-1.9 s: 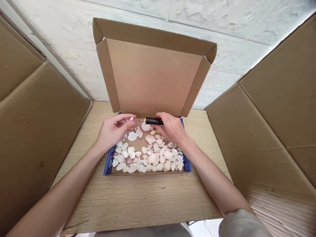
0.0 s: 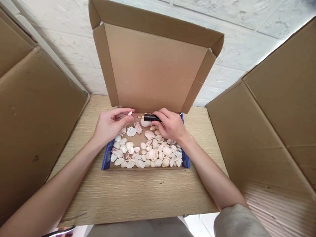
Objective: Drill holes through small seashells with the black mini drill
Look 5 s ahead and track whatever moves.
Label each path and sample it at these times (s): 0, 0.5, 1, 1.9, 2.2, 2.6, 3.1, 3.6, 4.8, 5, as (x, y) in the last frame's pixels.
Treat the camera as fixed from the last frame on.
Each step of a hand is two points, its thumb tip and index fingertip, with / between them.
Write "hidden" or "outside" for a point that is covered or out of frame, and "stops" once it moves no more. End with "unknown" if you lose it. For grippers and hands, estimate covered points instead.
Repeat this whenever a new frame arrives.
black mini drill: (154, 118) (153, 117) (154, 117) (152, 121) (153, 117) (148, 122) (149, 121) (151, 119) stops
right hand: (152, 122)/(152, 116) (154, 121)/(152, 114) (155, 121)/(152, 113) (153, 122)/(150, 117) (154, 121)/(152, 114) (148, 128)/(146, 118) (151, 125)/(148, 119) (151, 124)/(149, 117) (153, 123)/(152, 117) (154, 122)/(151, 117)

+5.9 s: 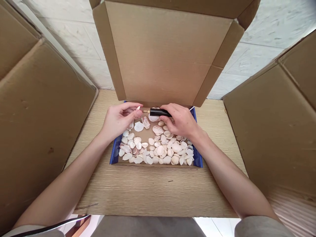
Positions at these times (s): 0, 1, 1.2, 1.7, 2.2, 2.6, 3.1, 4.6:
black mini drill: (160, 113) (161, 112) (162, 114) (165, 109) (164, 112) (164, 111) (164, 111) (159, 115)
small white seashell: (138, 109) (139, 106) (140, 110) (136, 105) (140, 110) (140, 110) (140, 110) (143, 113)
left hand: (144, 112)/(142, 106) (144, 113)/(142, 106) (145, 113)/(143, 107) (144, 109)/(141, 105) (148, 113)/(144, 108) (146, 114)/(144, 109) (146, 114)/(143, 109) (147, 118)/(144, 115)

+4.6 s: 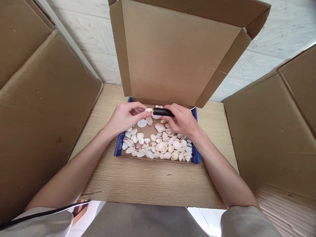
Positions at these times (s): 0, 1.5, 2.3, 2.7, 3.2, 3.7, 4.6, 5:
black mini drill: (163, 113) (167, 106) (167, 107) (166, 107) (166, 107) (165, 110) (164, 111) (162, 113)
small white seashell: (148, 110) (142, 103) (142, 102) (140, 100) (141, 102) (143, 104) (144, 105) (146, 109)
left hand: (152, 115)/(149, 112) (147, 105)/(146, 102) (147, 104)/(146, 101) (145, 103)/(144, 100) (146, 104)/(147, 99) (148, 107)/(148, 103) (148, 106)/(148, 104) (150, 111)/(150, 107)
right hand: (163, 117)/(162, 110) (168, 111)/(167, 103) (167, 112)/(167, 104) (166, 113)/(166, 104) (166, 113)/(165, 104) (161, 119)/(164, 105) (163, 117)/(163, 106) (162, 118)/(162, 110)

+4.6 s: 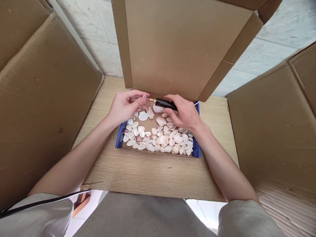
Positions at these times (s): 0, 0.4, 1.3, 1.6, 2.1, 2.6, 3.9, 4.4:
black mini drill: (165, 104) (163, 106) (165, 106) (164, 104) (164, 104) (166, 102) (178, 94) (174, 96)
small white seashell: (145, 97) (147, 101) (147, 101) (146, 100) (146, 100) (146, 99) (163, 87) (159, 90)
left hand: (149, 98)/(149, 96) (151, 104)/(151, 99) (151, 104)/(152, 101) (151, 104)/(151, 100) (149, 103)/(150, 99) (150, 104)/(150, 100) (168, 90)/(166, 87) (163, 93)/(162, 90)
right hand: (164, 110)/(164, 99) (163, 111)/(163, 103) (168, 109)/(167, 104) (166, 108)/(166, 100) (170, 105)/(171, 102) (173, 103)/(176, 103) (180, 98)/(182, 91) (173, 102)/(177, 95)

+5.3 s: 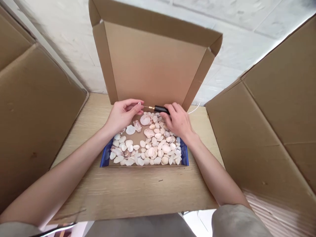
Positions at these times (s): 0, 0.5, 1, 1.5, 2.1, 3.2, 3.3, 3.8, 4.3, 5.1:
left hand: (145, 105)/(145, 104) (147, 107)/(147, 106) (147, 108)/(148, 107) (146, 108)/(146, 107) (148, 110)/(147, 109) stops
right hand: (161, 114)/(163, 108) (164, 116)/(166, 111) (162, 117)/(165, 111) (162, 115)/(164, 109) (160, 118)/(162, 111) (161, 121)/(162, 114) stops

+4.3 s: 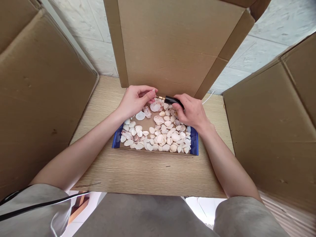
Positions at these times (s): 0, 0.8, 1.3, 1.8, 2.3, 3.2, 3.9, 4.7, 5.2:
left hand: (159, 92)/(159, 93) (159, 93)/(159, 93) (160, 98)/(161, 98) (160, 96)/(161, 96) (158, 95)/(159, 95) (154, 92)/(156, 95) (153, 91)/(154, 95) (153, 90)/(154, 91) (151, 91)/(152, 94)
right hand: (174, 105)/(172, 99) (173, 104)/(171, 97) (171, 106)/(170, 98) (172, 105)/(171, 98) (173, 102)/(173, 97) (175, 101)/(175, 98) (175, 101)/(176, 100) (172, 104)/(171, 92) (174, 102)/(173, 98)

